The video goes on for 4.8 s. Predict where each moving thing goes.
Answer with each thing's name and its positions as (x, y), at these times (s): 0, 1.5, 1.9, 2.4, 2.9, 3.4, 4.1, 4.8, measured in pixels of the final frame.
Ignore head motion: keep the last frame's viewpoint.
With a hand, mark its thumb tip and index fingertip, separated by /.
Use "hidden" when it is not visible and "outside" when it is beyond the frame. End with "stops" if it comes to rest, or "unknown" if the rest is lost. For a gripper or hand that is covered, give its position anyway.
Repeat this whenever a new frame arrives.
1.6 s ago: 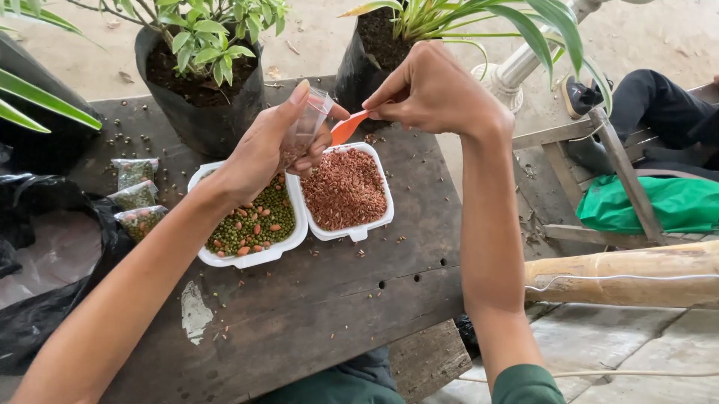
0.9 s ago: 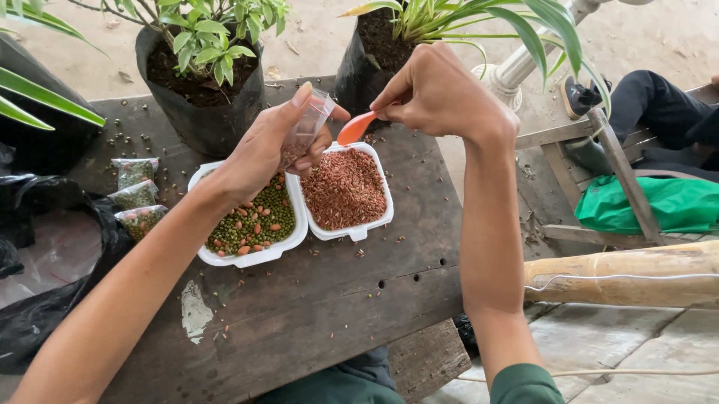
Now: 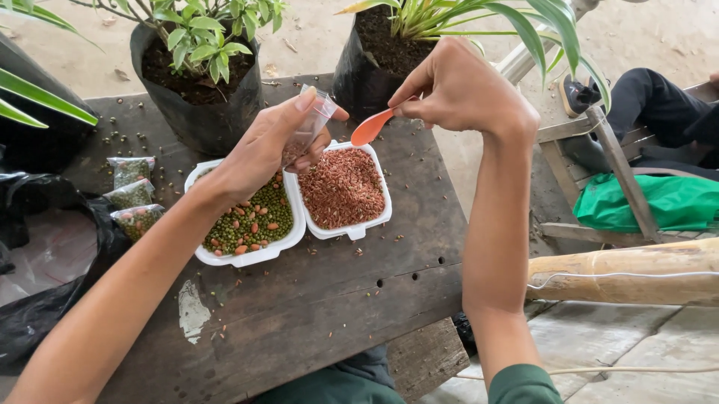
orange plastic spoon: (381, 118) (379, 149) (401, 130) (373, 130) (334, 118) (350, 98) (391, 115) (373, 125)
small clear zip bag with red rice: (309, 127) (323, 135) (326, 150) (329, 151) (326, 130) (311, 110) (338, 113) (330, 141)
left hand: (310, 96)/(347, 124) (349, 151)/(336, 124) (349, 176)/(329, 136) (356, 178)/(338, 138) (362, 154)/(356, 90) (354, 119)/(328, 115) (369, 129)/(334, 127) (348, 168)/(318, 160)
right hand: (399, 111)/(387, 111) (392, 132)/(389, 137) (415, 116)/(416, 123) (383, 116)/(386, 123) (328, 103)/(326, 83) (365, 95)/(384, 72) (410, 82)/(404, 79) (387, 89)/(381, 109)

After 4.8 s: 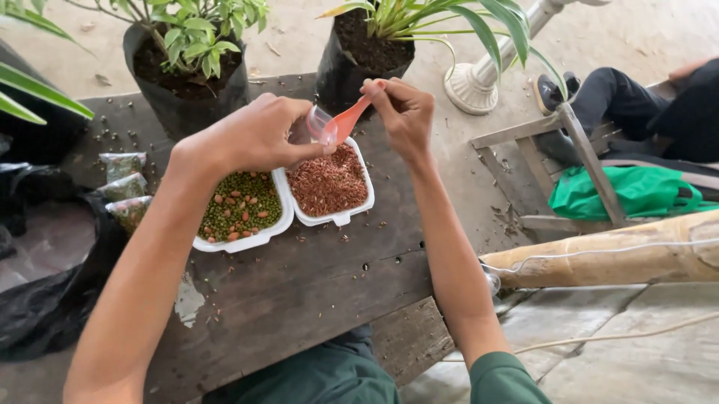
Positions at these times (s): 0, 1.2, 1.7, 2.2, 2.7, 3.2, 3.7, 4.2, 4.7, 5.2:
orange plastic spoon: (353, 113) (357, 60) (335, 77) (373, 71) (359, 106) (335, 128) (358, 92) (349, 82) (334, 89) (374, 70)
small clear zip bag with red rice: (313, 128) (295, 118) (300, 130) (307, 130) (305, 133) (304, 128) (301, 128) (306, 136) stops
left hand: (331, 152)/(303, 146) (316, 142)/(279, 134) (328, 134)/(301, 139) (334, 139)/(310, 140) (334, 139)/(280, 143) (329, 135)/(295, 143) (329, 141)/(284, 141) (335, 146)/(296, 159) (336, 144)/(302, 162) (328, 144)/(286, 160)
right hand: (364, 80)/(359, 99) (377, 12)/(368, 34) (336, 32)/(335, 50) (385, 40)/(390, 39) (353, 85)/(361, 86) (325, 102)/(336, 113) (358, 56)/(366, 72) (354, 36)/(361, 57) (339, 51)/(346, 65) (393, 17)/(410, 23)

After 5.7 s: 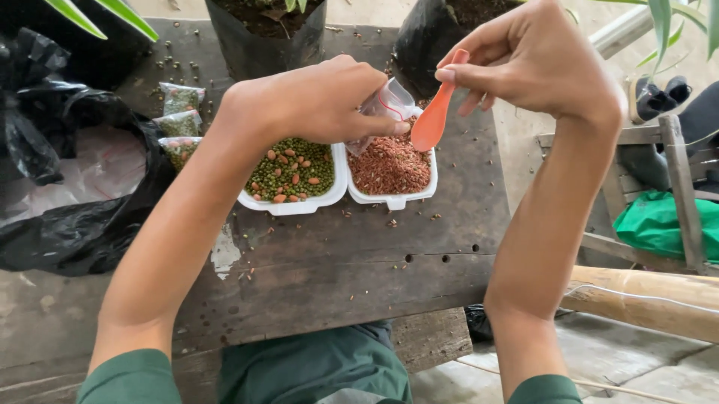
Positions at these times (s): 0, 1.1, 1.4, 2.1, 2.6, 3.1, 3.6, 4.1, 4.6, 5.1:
orange plastic spoon: (438, 105) (425, 99) (432, 83) (404, 131) (444, 73) (473, 57) (439, 54) (495, 90) (443, 120) (424, 100)
small clear zip bag with red rice: (381, 110) (379, 112) (385, 109) (420, 90) (416, 85) (395, 112) (392, 110) (386, 87) (373, 107) (369, 110)
left hand: (407, 128)/(350, 125) (393, 133)/(354, 123) (391, 135)/(341, 129) (414, 105)/(397, 101) (416, 108)/(386, 105) (388, 126)/(349, 124) (409, 124)/(365, 127) (413, 93)/(366, 104) (397, 114)/(340, 118) (391, 115)/(339, 121)
right hand: (436, 74)/(443, 76) (424, 67)/(437, 78) (432, 51)/(445, 59) (416, 71)/(419, 79) (441, 49)/(454, 63) (493, 5)/(504, 25) (463, 13)/(470, 17) (503, 49)/(515, 67) (435, 86)/(451, 101) (419, 68)/(433, 78)

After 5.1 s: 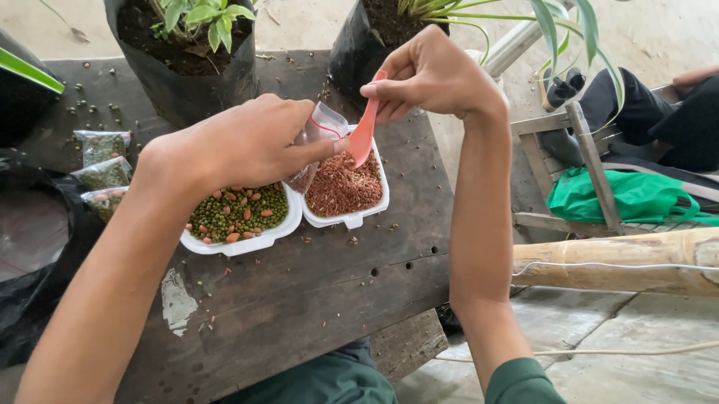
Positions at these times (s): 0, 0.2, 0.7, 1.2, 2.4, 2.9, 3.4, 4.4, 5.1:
orange plastic spoon: (367, 123) (382, 106) (401, 81) (353, 120) (360, 134) (385, 108) (371, 105) (404, 86) (356, 139)
small clear zip bag with red rice: (317, 140) (322, 143) (334, 154) (332, 157) (328, 144) (376, 167) (424, 274) (347, 147) (348, 170)
left hand: (339, 143)/(288, 154) (345, 151)/(292, 157) (355, 166)/(299, 166) (365, 164)/(316, 163) (340, 154)/(299, 158) (380, 179)/(350, 179) (403, 301)/(383, 289) (362, 159)/(308, 167) (383, 151)/(345, 151)
right hand: (358, 94)/(372, 102) (380, 71)/(391, 80) (410, 40)/(420, 51) (349, 100)/(354, 100) (347, 112)/(357, 119) (383, 82)/(391, 84) (369, 77)/(380, 78) (415, 44)/(421, 56) (359, 136)/(359, 125)

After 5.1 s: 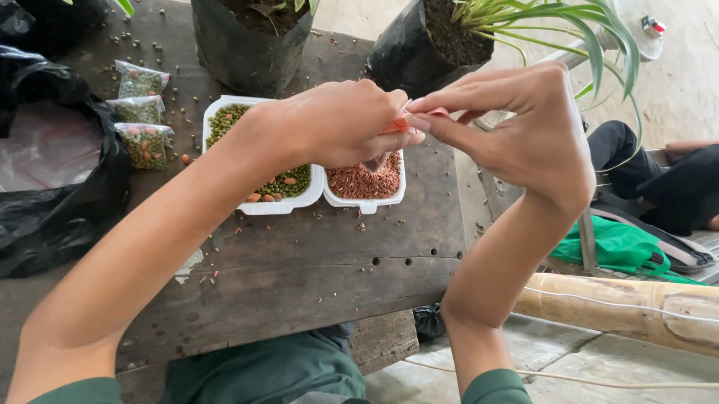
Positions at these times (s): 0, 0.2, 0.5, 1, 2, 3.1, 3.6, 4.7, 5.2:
orange plastic spoon: (407, 119) (422, 119) (480, 98) (413, 146) (438, 86) (403, 96) (392, 115) (417, 162) (397, 149)
small clear zip bag with red rice: (380, 151) (390, 138) (378, 125) (364, 125) (368, 136) (359, 156) (360, 152) (365, 129) (365, 130)
left hand: (418, 139)/(379, 133) (423, 141)/(375, 133) (397, 131)/(356, 136) (385, 137)/(328, 136) (386, 148)/(326, 142) (397, 152)/(334, 146) (395, 137)/(346, 148) (388, 136)/(329, 138) (385, 136)/(335, 136)
right hand: (410, 117)/(413, 106) (429, 128)/(435, 112) (507, 64)/(516, 74) (400, 122)/(418, 131) (452, 40)/(452, 62) (410, 54)/(417, 74) (395, 108)/(394, 102) (408, 130)/(420, 140) (389, 117)/(402, 131)

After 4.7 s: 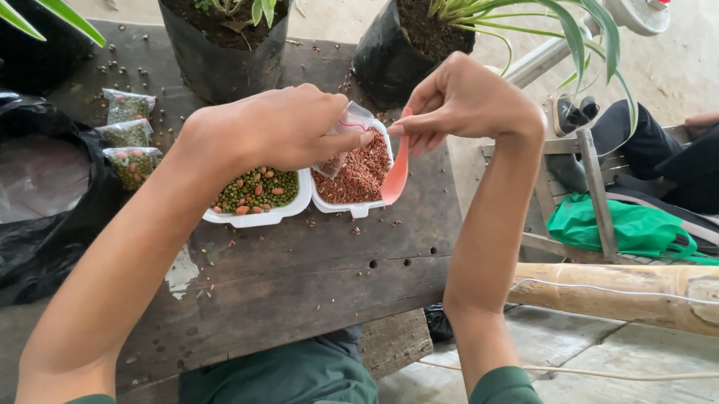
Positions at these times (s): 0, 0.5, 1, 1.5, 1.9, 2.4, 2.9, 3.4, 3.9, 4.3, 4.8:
orange plastic spoon: (401, 163) (382, 151) (401, 134) (443, 91) (404, 94) (372, 118) (410, 88) (415, 146) (381, 131) (381, 125) (435, 92)
small clear zip bag with red rice: (345, 135) (346, 135) (346, 136) (353, 149) (351, 149) (342, 161) (345, 145) (343, 132) (345, 135) stops
left hand: (368, 139)/(311, 146) (365, 140)/(317, 144) (368, 142)/(314, 145) (372, 157)/(316, 161) (378, 154)/(320, 162) (380, 152)/(316, 157) (376, 145)/(317, 176) (372, 139)/(310, 155) (365, 137)/(310, 147) (366, 139)/(310, 150) (369, 143)/(303, 151)
right hand: (388, 132)/(403, 141) (371, 121)/(386, 133) (395, 102)/(407, 112) (462, 47)/(472, 67) (415, 53)/(428, 64) (378, 101)/(382, 99) (433, 66)/(443, 59) (404, 111)/(422, 124) (375, 101)/(388, 112) (378, 94)/(386, 103) (448, 47)/(454, 65)

